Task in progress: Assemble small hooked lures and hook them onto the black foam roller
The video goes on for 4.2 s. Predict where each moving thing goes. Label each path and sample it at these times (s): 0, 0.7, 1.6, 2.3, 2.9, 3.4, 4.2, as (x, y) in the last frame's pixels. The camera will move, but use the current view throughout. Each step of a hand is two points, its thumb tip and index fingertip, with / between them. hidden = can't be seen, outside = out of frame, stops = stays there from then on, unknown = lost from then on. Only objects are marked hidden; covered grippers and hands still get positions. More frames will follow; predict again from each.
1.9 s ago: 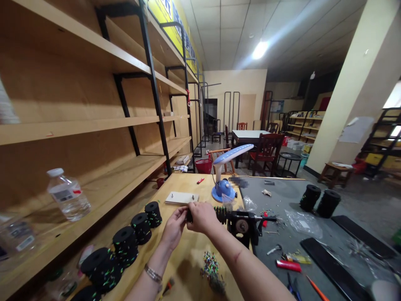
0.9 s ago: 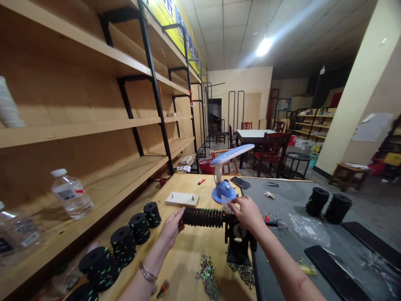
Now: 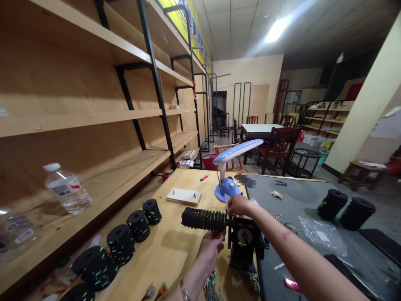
left hand: (227, 235)/(221, 232) (180, 217)/(178, 214) (184, 214)/(185, 216) (182, 214)/(185, 213) stops

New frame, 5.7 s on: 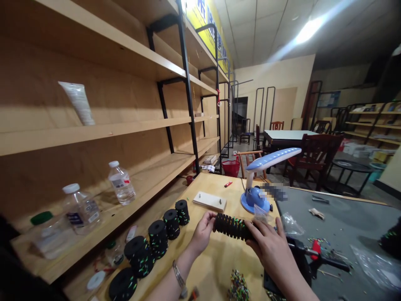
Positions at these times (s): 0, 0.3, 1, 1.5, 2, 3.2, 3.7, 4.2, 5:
right hand: (251, 235)/(245, 222) (251, 237)/(245, 223) (265, 227)/(265, 214) (263, 220)/(263, 225) (262, 213)/(269, 220) (242, 287)/outside unknown

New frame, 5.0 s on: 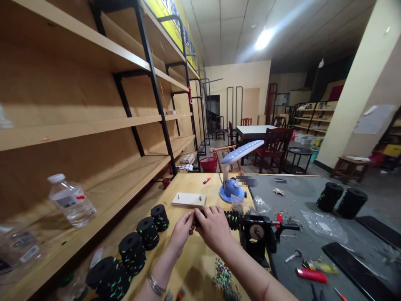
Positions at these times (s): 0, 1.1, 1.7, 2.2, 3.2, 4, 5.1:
left hand: (195, 213)/(196, 215) (195, 212)/(196, 213) (196, 212)/(197, 214) (195, 213)/(197, 213) (195, 215)/(196, 212) (199, 242)/(199, 242) outside
right hand: (196, 227)/(195, 210) (196, 227)/(196, 208) (197, 227)/(196, 209) (197, 227)/(196, 209) (197, 226)/(196, 209) (232, 270)/(232, 264) unknown

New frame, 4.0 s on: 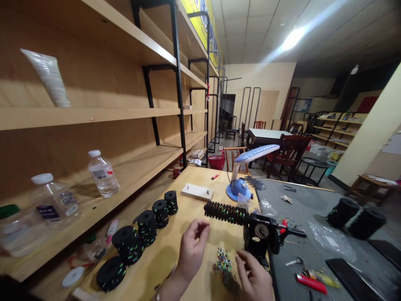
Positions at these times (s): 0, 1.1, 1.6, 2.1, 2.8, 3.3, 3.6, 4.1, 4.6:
left hand: (209, 228)/(208, 228) outside unknown

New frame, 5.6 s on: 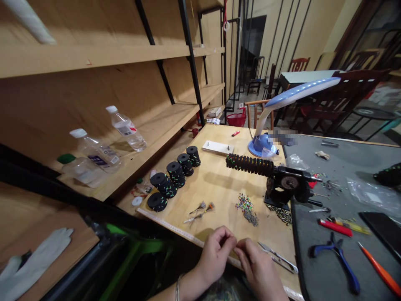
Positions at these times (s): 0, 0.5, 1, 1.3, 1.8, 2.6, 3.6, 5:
orange tackle bunch on wire stem: (210, 207) (217, 207) (225, 208) (240, 239) (242, 252) (242, 250) (239, 247) (241, 250)
left hand: (236, 236)/(233, 245) (210, 211)/(216, 205) (225, 213)/(229, 210) (250, 247)/(244, 243) (253, 259)/(249, 258) (251, 256)/(249, 257) (248, 250)/(242, 255) (249, 254)/(246, 258)
right hand: (236, 248)/(235, 255) (239, 250)/(239, 259) (251, 243)/(249, 250) (255, 245)/(253, 252) (254, 254)/(251, 260) (253, 253)/(251, 261) (251, 258)/(250, 272) (253, 254)/(250, 258)

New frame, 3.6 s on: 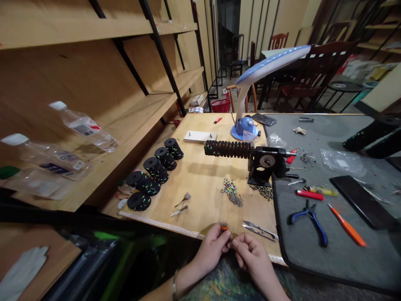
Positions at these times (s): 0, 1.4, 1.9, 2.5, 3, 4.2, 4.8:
orange tackle bunch on wire stem: (224, 229) (227, 231) (227, 230) (227, 233) (223, 223) (221, 231) (209, 213)
left hand: (232, 231)/(228, 235) (233, 233)/(231, 237) (234, 234)/(231, 236) (233, 239)/(233, 239) (227, 225)/(230, 226) (232, 228)/(232, 234) (206, 202)/(209, 194)
right hand: (234, 237)/(236, 249) (236, 233)/(236, 236) (243, 228)/(244, 236) (242, 231)/(243, 239) (233, 240)/(238, 248) (238, 233)/(237, 216) (234, 230)/(235, 238)

